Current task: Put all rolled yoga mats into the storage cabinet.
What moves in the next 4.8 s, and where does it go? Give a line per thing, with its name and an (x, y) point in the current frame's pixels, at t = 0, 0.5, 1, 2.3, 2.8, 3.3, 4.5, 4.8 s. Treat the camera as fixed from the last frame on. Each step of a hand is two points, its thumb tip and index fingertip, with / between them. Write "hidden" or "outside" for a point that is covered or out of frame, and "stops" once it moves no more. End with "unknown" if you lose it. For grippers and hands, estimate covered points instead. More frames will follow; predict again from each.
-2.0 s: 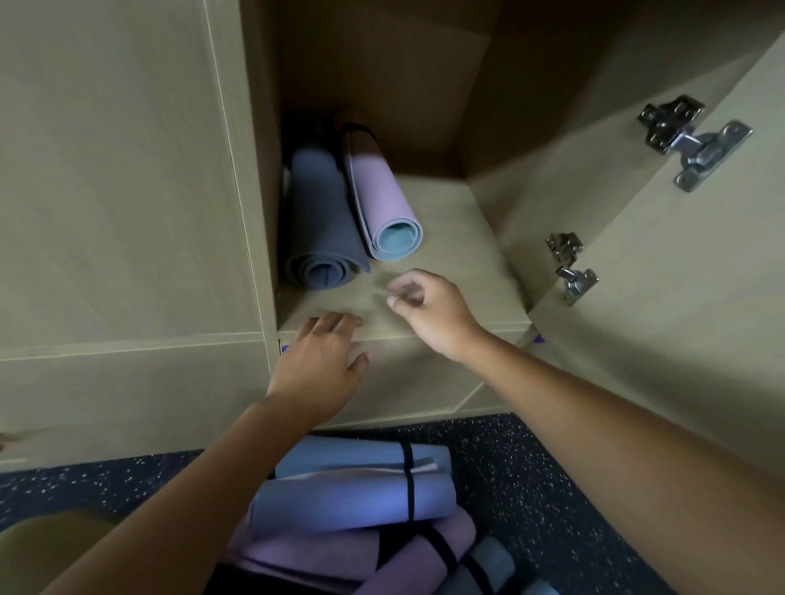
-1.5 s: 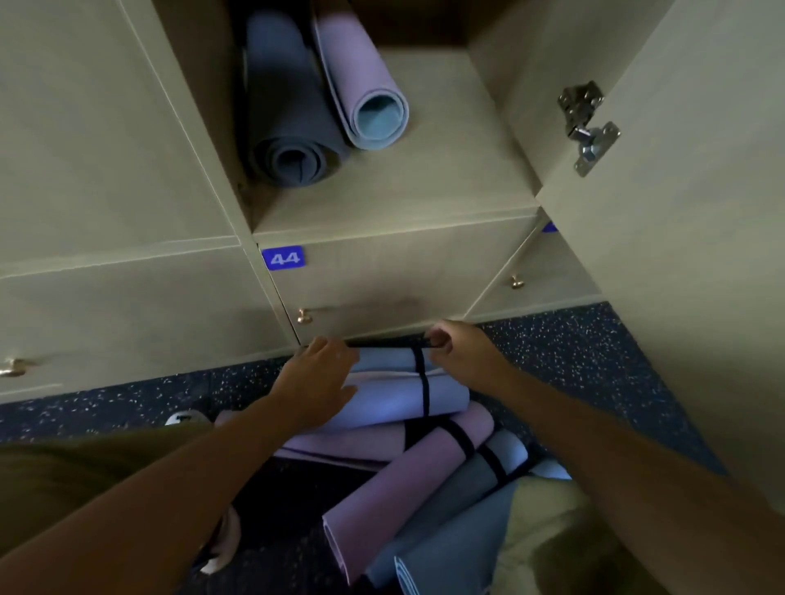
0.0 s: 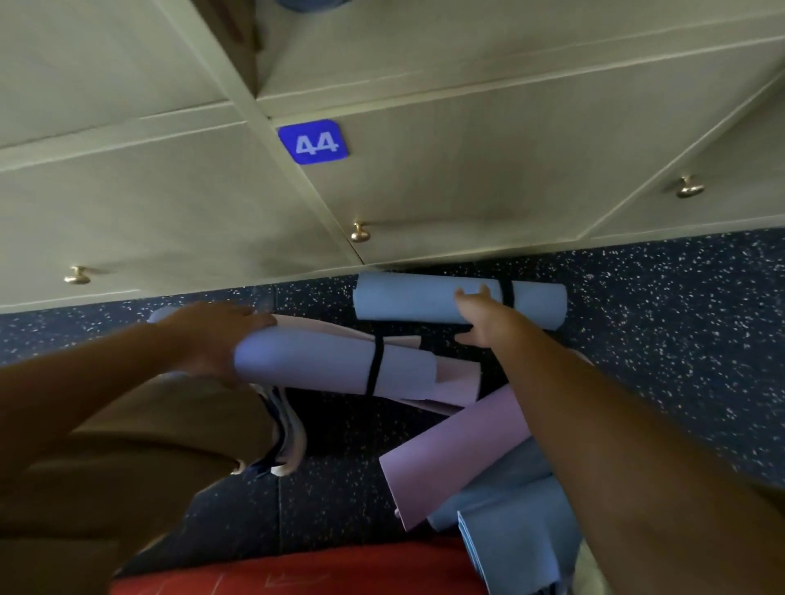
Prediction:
lavender-blue rolled mat with pink inside: hidden (301, 356) (303, 348) hidden (431, 183) outside hidden hidden
blue rolled mat: (456, 301) (464, 298) (483, 277) (712, 274) (733, 81) outside outside outside
right hand: (455, 294)/(481, 289) (440, 269)/(480, 284) (481, 250)/(510, 270) outside outside outside outside outside

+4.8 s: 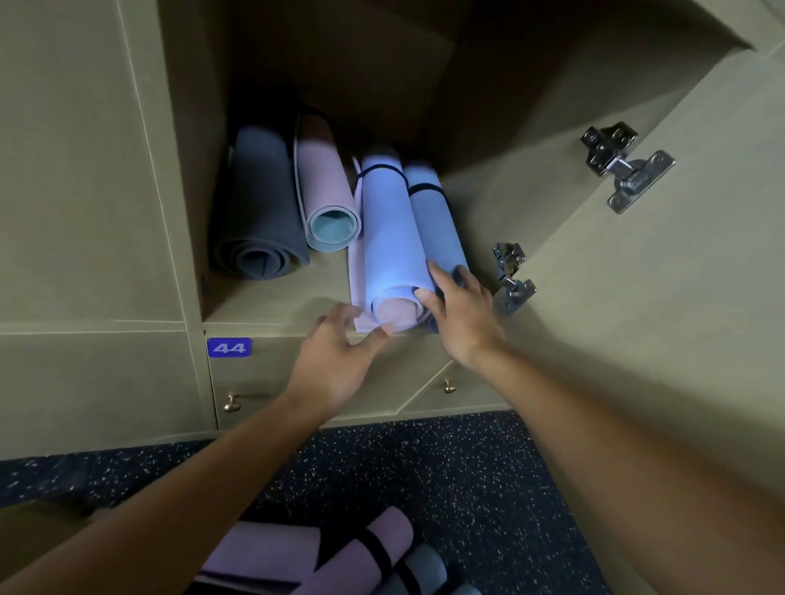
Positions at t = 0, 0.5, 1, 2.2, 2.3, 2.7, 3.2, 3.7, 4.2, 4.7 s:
lavender-blue rolled mat with pink inside: (390, 236) (372, 192) (373, 182) (375, 203) stops
blue rolled mat: (435, 233) (417, 197) (424, 211) stops
purple rolled mat: (356, 564) (356, 564) (356, 564) (356, 564) (356, 564) (356, 564) outside outside outside outside
dark grey rolled mat: (260, 202) (256, 194) (256, 171) (257, 193) stops
left hand: (396, 325)/(367, 309) (313, 287)/(295, 261) (303, 262)/(297, 229) (342, 475)/(338, 444) (353, 505)/(351, 471) outside/(312, 548) outside outside outside outside
right hand: (423, 289)/(432, 260) (405, 235)/(420, 219) (382, 250)/(387, 236) (398, 480)/(400, 463) (408, 518)/(410, 499) outside outside outside outside outside

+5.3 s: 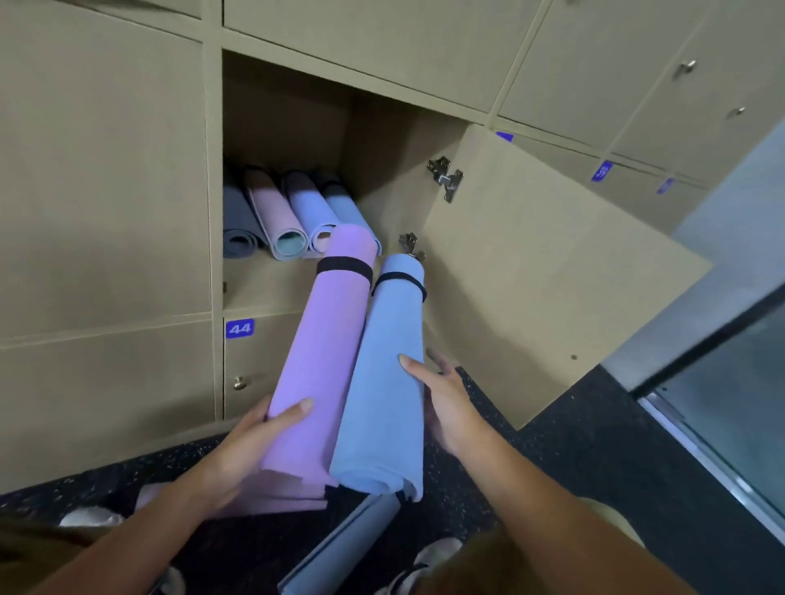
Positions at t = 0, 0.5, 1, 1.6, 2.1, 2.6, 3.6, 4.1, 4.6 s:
purple rolled mat: (323, 356) (283, 272) (262, 217) (241, 212) (240, 193) (233, 181) stops
blue rolled mat: (386, 374) (340, 266) (315, 211) (284, 197) (287, 206) (278, 196) (270, 185) stops
left hand: (321, 408)/(315, 393) (299, 315)/(290, 302) (277, 251)/(246, 248) (271, 236)/(270, 256) (258, 228)/(268, 230) (248, 238)/(271, 246) (294, 287)/(296, 296) (324, 375)/(318, 381) (285, 489)/(277, 456)
right hand: (396, 365)/(417, 350) (347, 269)/(353, 249) (324, 222)/(321, 208) (292, 188)/(294, 192) (282, 205)/(300, 201) (258, 204)/(287, 185) (297, 256)/(316, 233) (360, 378)/(370, 357) (350, 494)/(363, 477)

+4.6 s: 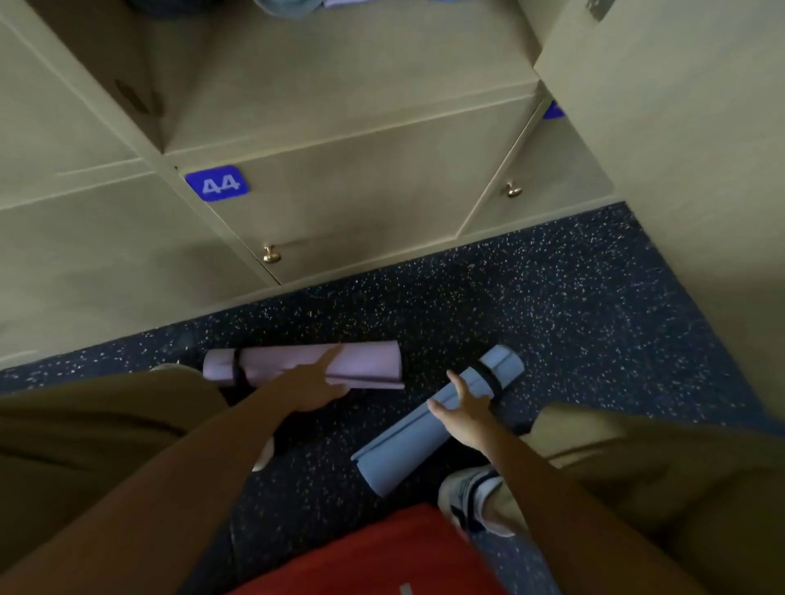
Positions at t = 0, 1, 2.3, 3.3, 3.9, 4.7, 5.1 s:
light pink rolled mat: (302, 364) (306, 359) (332, 497) outside outside outside outside
blue rolled mat: (432, 421) (435, 387) hidden outside outside outside outside
left hand: (346, 389)/(338, 342) (340, 350)/(330, 343) (393, 491)/(401, 435) outside outside outside outside
right hand: (427, 400)/(448, 372) (434, 402)/(443, 392) (454, 396)/(541, 306) outside outside outside outside

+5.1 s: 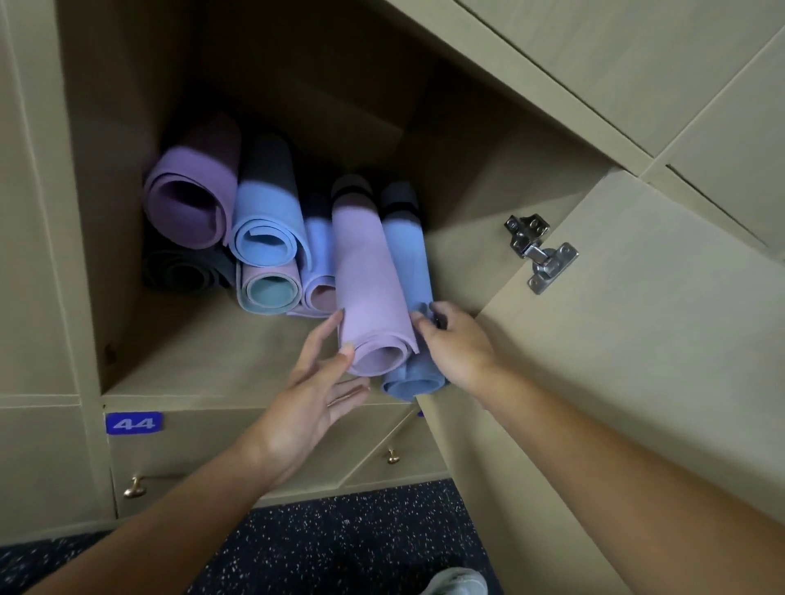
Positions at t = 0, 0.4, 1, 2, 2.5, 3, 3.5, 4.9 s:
light pink rolled mat: (368, 276) (368, 275) (358, 258) (328, 214) stops
blue rolled mat: (411, 288) (412, 289) (406, 252) (374, 215) (372, 216) (383, 228) stops
wooden cabinet door: (638, 368) (638, 368) (638, 368) (638, 368) (638, 368) (638, 368) (638, 368) (444, 404)
left hand: (354, 350)/(350, 310) (346, 353)/(348, 315) (323, 340)/(326, 314) (286, 341)/(293, 341) (264, 358)/(275, 359) (259, 429)/(265, 430) outside unknown
right hand: (411, 311)/(418, 313) (380, 395)/(423, 352) (371, 307)/(396, 284) (355, 259)/(361, 243) (359, 271)/(390, 245) (363, 357)/(373, 343) outside outside

